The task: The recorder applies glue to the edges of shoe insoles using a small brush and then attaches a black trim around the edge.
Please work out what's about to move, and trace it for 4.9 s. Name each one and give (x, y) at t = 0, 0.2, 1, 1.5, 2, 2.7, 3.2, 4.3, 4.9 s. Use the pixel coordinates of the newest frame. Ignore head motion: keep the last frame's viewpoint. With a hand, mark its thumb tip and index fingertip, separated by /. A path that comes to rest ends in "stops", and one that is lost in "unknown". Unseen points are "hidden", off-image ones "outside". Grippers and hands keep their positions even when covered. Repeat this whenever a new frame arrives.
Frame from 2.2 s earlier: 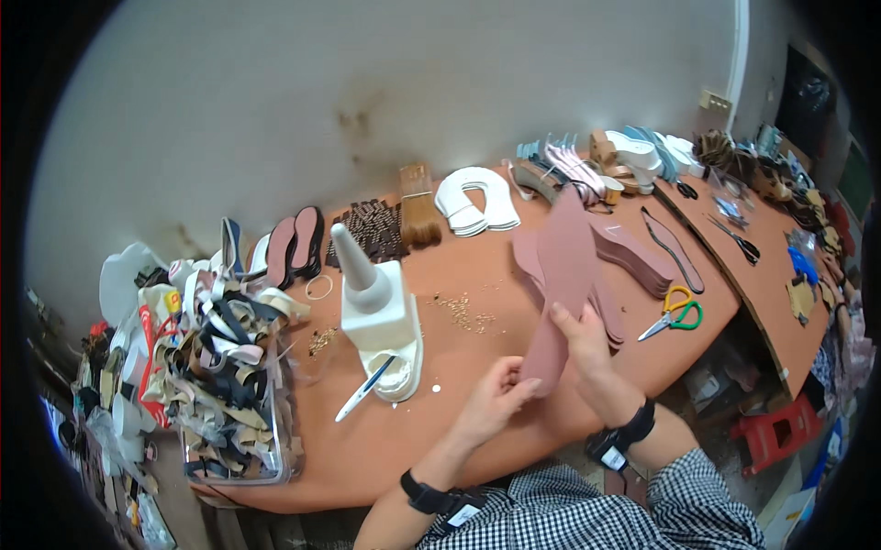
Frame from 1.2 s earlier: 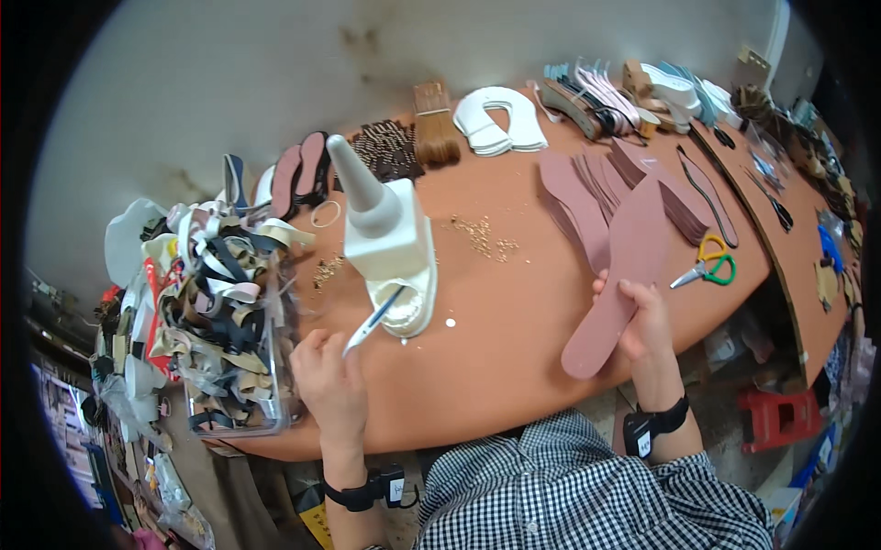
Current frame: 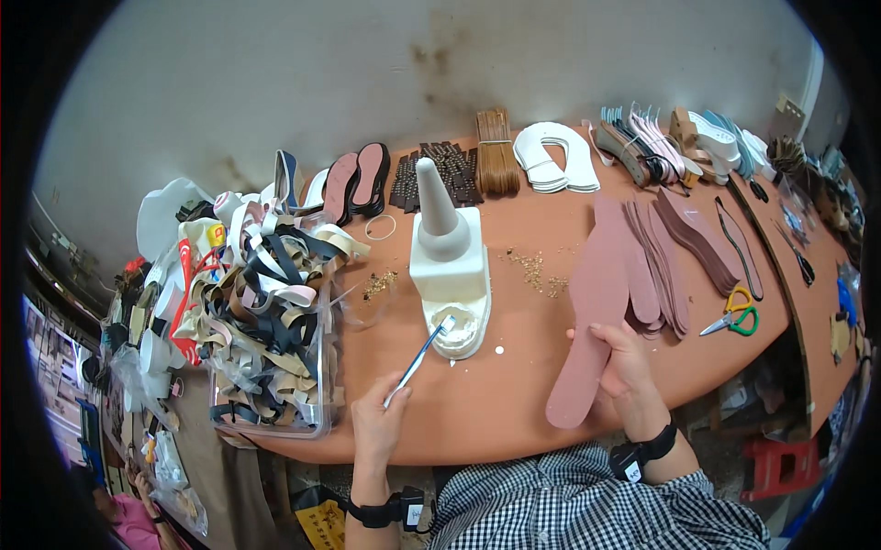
pink shoe insole: (593, 319) (583, 323) (564, 334) (553, 342) (563, 335) (572, 329) (569, 316) (581, 292) (592, 283)
blue and white toothbrush: (417, 362) (423, 359) (426, 353) (476, 305) (499, 291) (507, 314) (514, 336) (515, 375) (507, 396)
left hand: (407, 393)/(400, 378) (408, 396)/(403, 382) (408, 391)/(405, 375) (455, 355)/(455, 334) (482, 329)/(479, 309) (492, 350)/(490, 331) (497, 372)/(496, 352) (490, 413)/(490, 393) (485, 428)/(485, 411)
right hand: (596, 327)/(592, 308) (587, 330)/(583, 314) (569, 331)/(562, 318) (557, 341)/(548, 330) (567, 336)/(559, 325) (577, 320)/(569, 311) (575, 301)/(566, 296) (590, 268)/(578, 267) (603, 259)/(593, 254)

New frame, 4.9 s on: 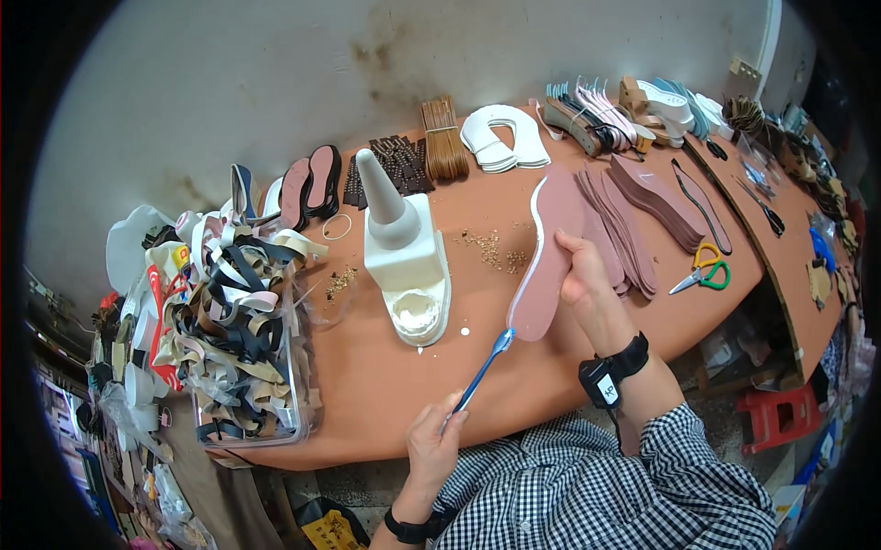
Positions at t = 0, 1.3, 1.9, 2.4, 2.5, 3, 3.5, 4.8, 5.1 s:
pink shoe insole: (551, 254) (523, 288) (494, 341) (530, 316) (533, 318) (537, 339) (540, 347) (536, 339) (535, 336)
blue and white toothbrush: (479, 377) (296, 317) (363, 224) (410, 200) (428, 225) (476, 268) (476, 277) (456, 287) (457, 287)
left hand: (462, 412)/(459, 394) (392, 321)/(372, 321) (429, 295)/(411, 291) (404, 268)/(408, 252) (417, 284)/(418, 271) (448, 300)/(446, 282) (448, 302)/(445, 286) (439, 321)/(435, 305) (446, 321)/(444, 305)
right hand: (558, 230)/(548, 227) (521, 347)/(505, 332) (543, 363)/(523, 330) (547, 325)/(546, 315) (546, 326)/(545, 314) (544, 342)/(546, 336) (546, 348)/(554, 343) (545, 344)/(550, 339) (541, 338)/(546, 333)

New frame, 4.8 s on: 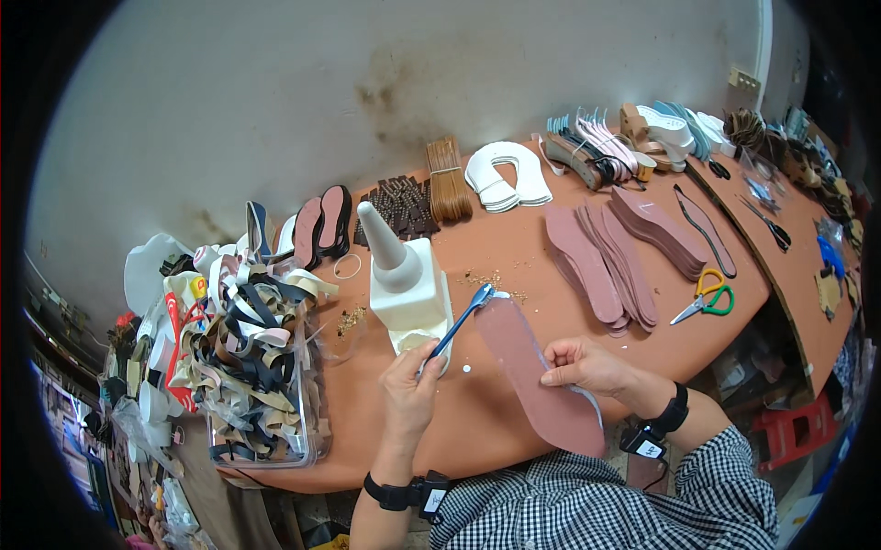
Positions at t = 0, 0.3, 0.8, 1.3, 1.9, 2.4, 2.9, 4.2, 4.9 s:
pink shoe insole: (533, 375) (532, 373) (528, 359) (522, 352) (517, 341) (522, 328) (530, 315) (544, 293) (573, 257)
blue and white toothbrush: (456, 327) (457, 327) (461, 327) (473, 336) (473, 356) (474, 370) (477, 376) (480, 394) (432, 378)
left hand: (439, 360)/(436, 345) (446, 359)/(445, 344) (455, 359)/(452, 347) (464, 368)/(460, 355) (465, 386)/(464, 374) (467, 399)/(466, 390) (470, 406)/(468, 393) (471, 424)/(469, 412) (449, 415)/(443, 404)
right hand: (541, 380)/(546, 376) (537, 374)/(542, 369) (538, 361)/(541, 354) (531, 347)/(530, 343) (523, 329)/(524, 328) (531, 311)/(531, 312) (540, 293)/(540, 296) (557, 269)/(555, 267) (581, 257)/(585, 252)

